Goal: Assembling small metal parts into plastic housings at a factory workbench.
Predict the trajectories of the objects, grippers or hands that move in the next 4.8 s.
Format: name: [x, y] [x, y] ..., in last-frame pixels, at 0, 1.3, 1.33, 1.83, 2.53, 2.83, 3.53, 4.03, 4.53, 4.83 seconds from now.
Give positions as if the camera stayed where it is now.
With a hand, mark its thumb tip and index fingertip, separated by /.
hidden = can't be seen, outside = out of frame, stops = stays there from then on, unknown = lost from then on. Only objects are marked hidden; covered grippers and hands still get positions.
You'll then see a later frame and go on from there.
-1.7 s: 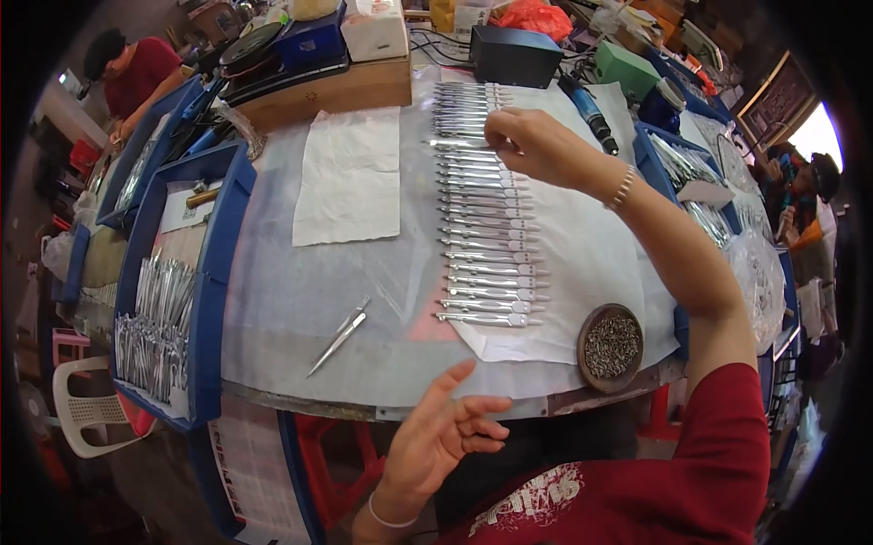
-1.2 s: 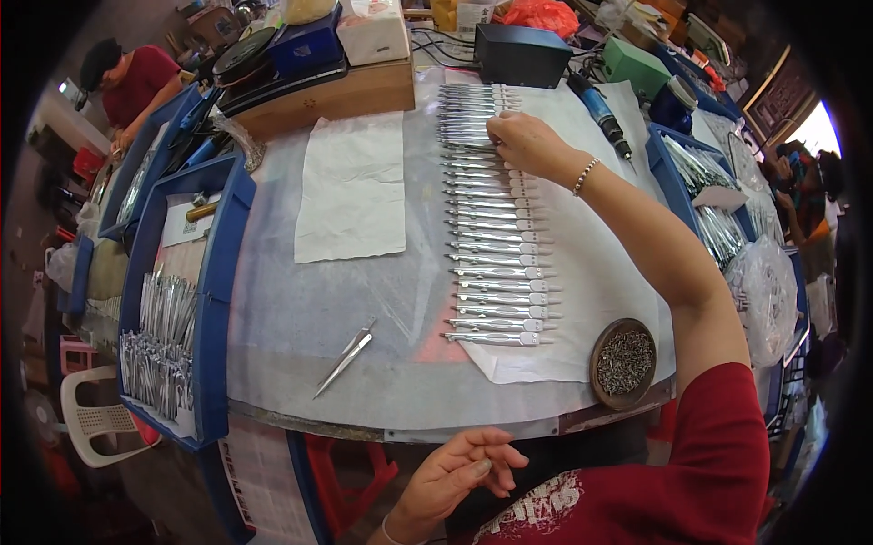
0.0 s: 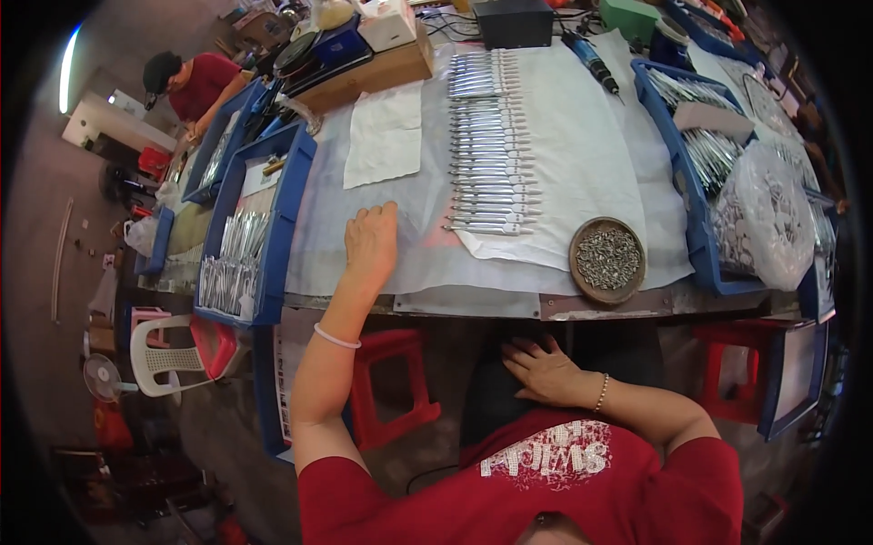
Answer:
slim silver metal compass leg: hidden [501, 333] [508, 338] [542, 360] [546, 402] [547, 400] [545, 395] [523, 379] [516, 392] [521, 396]
left hand: [387, 224]/[389, 218] [453, 330]/[442, 322] [461, 338]/[451, 330] [513, 385]/[502, 380] [548, 400]/[549, 394] [550, 398]/[554, 390] [548, 386]/[553, 381] [502, 362]/[509, 362] [514, 377]/[523, 368] [525, 377]/[534, 370]
right hand: [520, 390]/[509, 356] [554, 409]/[542, 392] [555, 405]/[543, 388] [578, 338]/[560, 338] [551, 368]/[547, 374] [546, 368]/[543, 376] [541, 359]/[541, 369] [627, 366]/[615, 343] [690, 152]/[686, 146] [673, 148]/[668, 140]

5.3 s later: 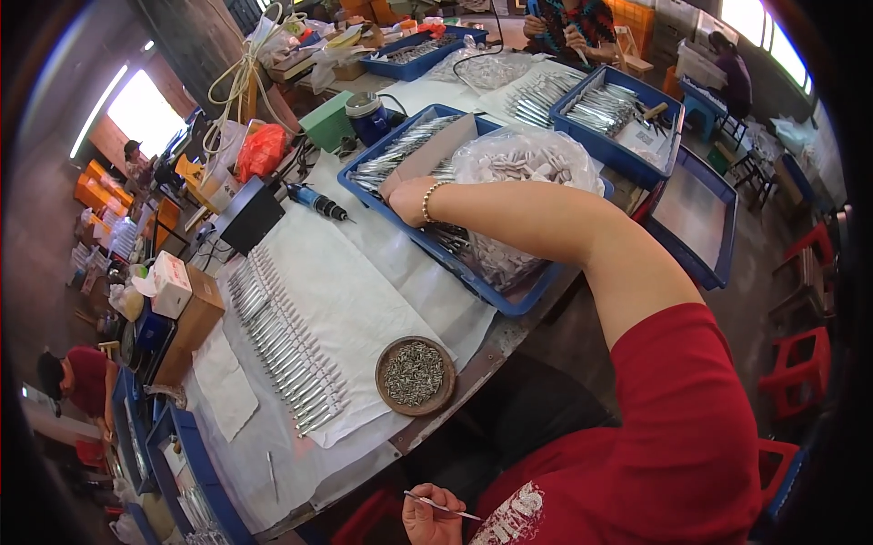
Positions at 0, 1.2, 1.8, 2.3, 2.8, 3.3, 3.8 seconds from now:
slim silver metal compass leg: [443, 507] hidden [444, 468] [449, 462] [465, 483] stops
slim silver metal compass leg: hidden [458, 395] [447, 463] [452, 458] [469, 481] stops
left hand: [419, 500]/[428, 488] [427, 475]/[426, 455] [452, 476]/[448, 470] [456, 474]/[455, 470] [457, 465]/[456, 465] [447, 456]/[451, 459] [448, 455]/[454, 458]
right hand: [415, 217]/[402, 208] [457, 387]/[449, 379] [445, 471]/[441, 463] [447, 470]/[447, 463] [440, 449]/[453, 450] [435, 442]/[451, 441] [439, 438]/[451, 441]

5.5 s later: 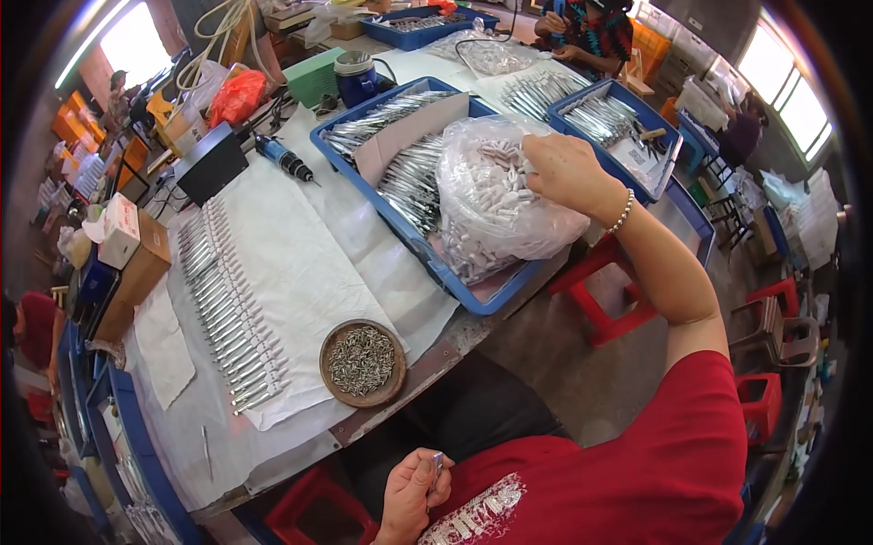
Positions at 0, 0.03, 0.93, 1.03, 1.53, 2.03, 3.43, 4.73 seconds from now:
slim silver metal compass leg: [436, 470] [436, 471] [436, 470] [433, 470] [428, 463] [396, 496] [396, 500] [385, 492]
slim silver metal compass leg: [441, 470] [440, 471] [440, 470] [438, 470] [432, 463] [400, 495] [399, 500] [388, 491]
white plastic housing with stem: hidden hidden hidden hidden hidden [397, 436] [394, 472] [373, 461]
left hand: [427, 455]/[451, 463] [427, 456]/[450, 464] [428, 456]/[449, 460] [425, 455]/[447, 459] [415, 453]/[442, 459] [373, 470]/[407, 476] [389, 467]/[417, 473] [358, 462]/[386, 469]
right hand: [531, 176]/[535, 160] [533, 174]/[536, 161] [536, 138]/[538, 122] [532, 133]/[532, 119] [555, 142]/[547, 122] [405, 432]/[394, 424] [341, 412]/[351, 434] [378, 347]/[369, 337]

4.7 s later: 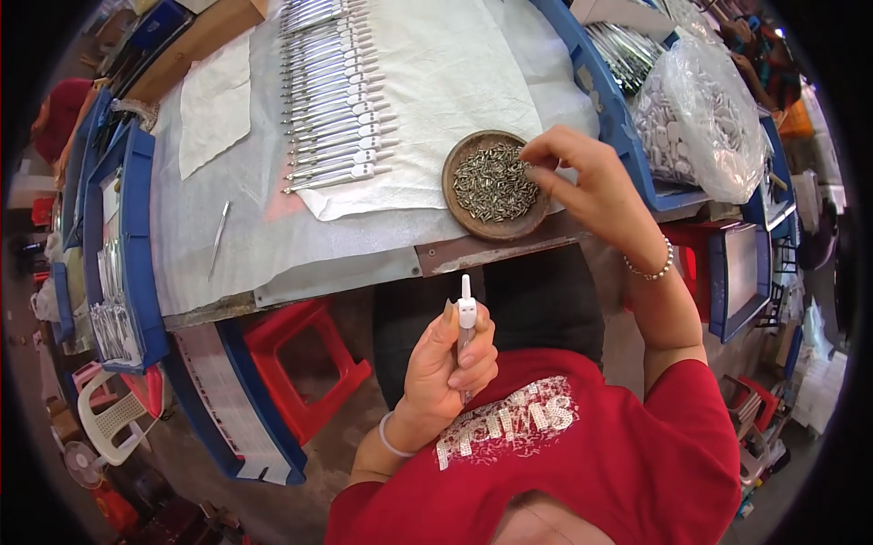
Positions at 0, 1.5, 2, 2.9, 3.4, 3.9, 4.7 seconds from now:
slim silver metal compass leg: [464, 354] [471, 337] [479, 341] hidden hidden hidden hidden
slim silver metal compass leg: [468, 354] [474, 337] [483, 341] hidden hidden hidden hidden
white plastic housing with stem: [467, 308] [476, 288] [483, 295] [494, 305] [504, 318] [482, 315] [405, 370]
tiny metal screw: [524, 165] [486, 291] hidden hidden hidden hidden hidden
left hand: [444, 303]/[479, 325] [450, 288]/[484, 308] [457, 294]/[491, 313] [479, 318]/[495, 320] [489, 333]/[513, 313] [464, 326]/[497, 310] [386, 382]/[423, 377]
right hand: [537, 174]/[532, 157] [513, 303]/[502, 286] [498, 316]/[503, 303] [499, 319]/[510, 305] [497, 330]/[493, 319] [480, 298]/[470, 300] [288, 290]/[281, 256]

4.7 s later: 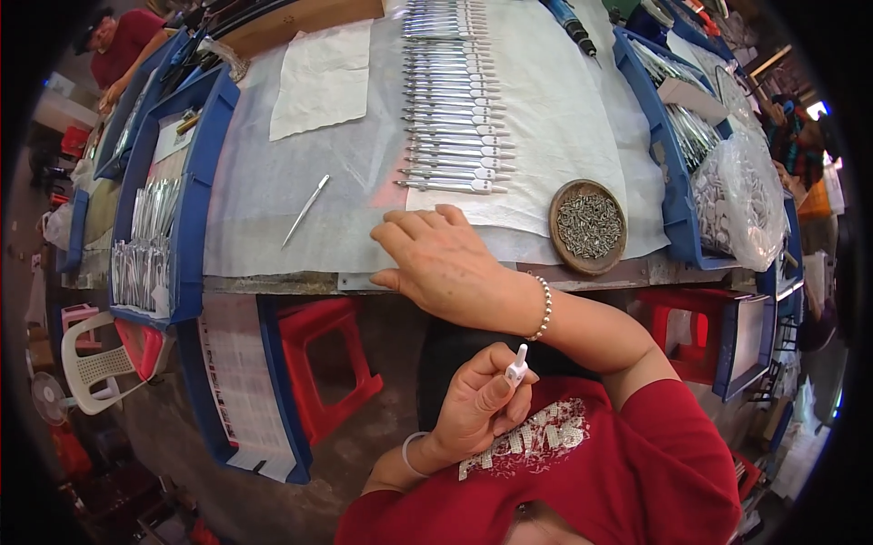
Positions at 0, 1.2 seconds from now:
white plastic housing with stem: [516, 369] [552, 344]
left hand: [499, 378]/[526, 379] [540, 345]/[554, 359]
right hand: [388, 279]/[391, 244] [604, 226]/[609, 225]

